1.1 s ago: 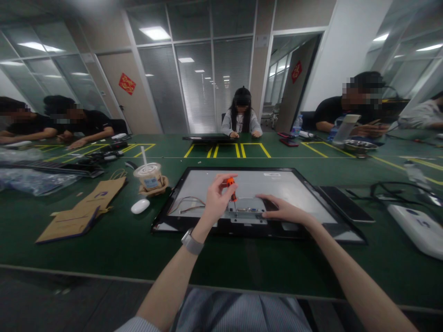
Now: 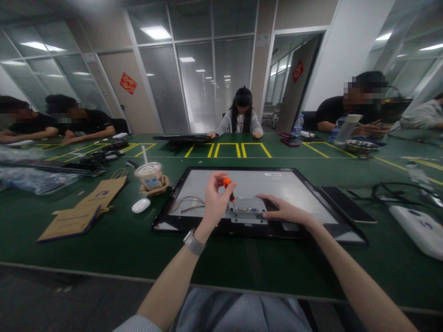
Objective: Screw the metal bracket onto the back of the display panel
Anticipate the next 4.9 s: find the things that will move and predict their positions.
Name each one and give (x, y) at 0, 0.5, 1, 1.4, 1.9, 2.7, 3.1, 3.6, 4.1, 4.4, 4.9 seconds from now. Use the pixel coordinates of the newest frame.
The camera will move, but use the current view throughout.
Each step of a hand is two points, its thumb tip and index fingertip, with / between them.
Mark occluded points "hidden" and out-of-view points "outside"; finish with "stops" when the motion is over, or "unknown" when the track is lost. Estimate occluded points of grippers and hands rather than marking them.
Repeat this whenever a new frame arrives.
left hand: (234, 183)/(228, 176) (226, 178)/(232, 175) (225, 178)/(234, 175) (232, 181)/(236, 177) (234, 182)/(239, 179) (234, 182)/(238, 177) (232, 181)/(237, 177) (234, 182)/(237, 179) (235, 183)/(237, 178) (226, 179)/(235, 174) (227, 178)/(235, 175)

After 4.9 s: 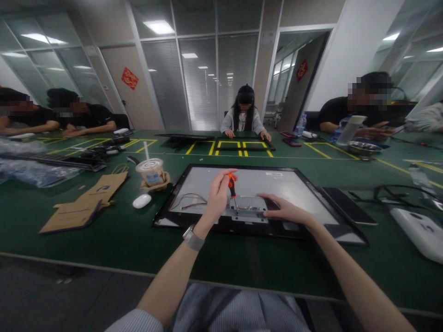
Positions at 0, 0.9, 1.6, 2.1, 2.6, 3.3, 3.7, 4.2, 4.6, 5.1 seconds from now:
left hand: (229, 176)/(237, 173) (230, 177)/(239, 173) (231, 177)/(237, 173) (231, 177)/(237, 175) (234, 179)/(239, 175) (238, 182)/(238, 177) (233, 179)/(236, 172) (231, 178)/(238, 174) (231, 177)/(238, 174) (236, 181)/(238, 173)

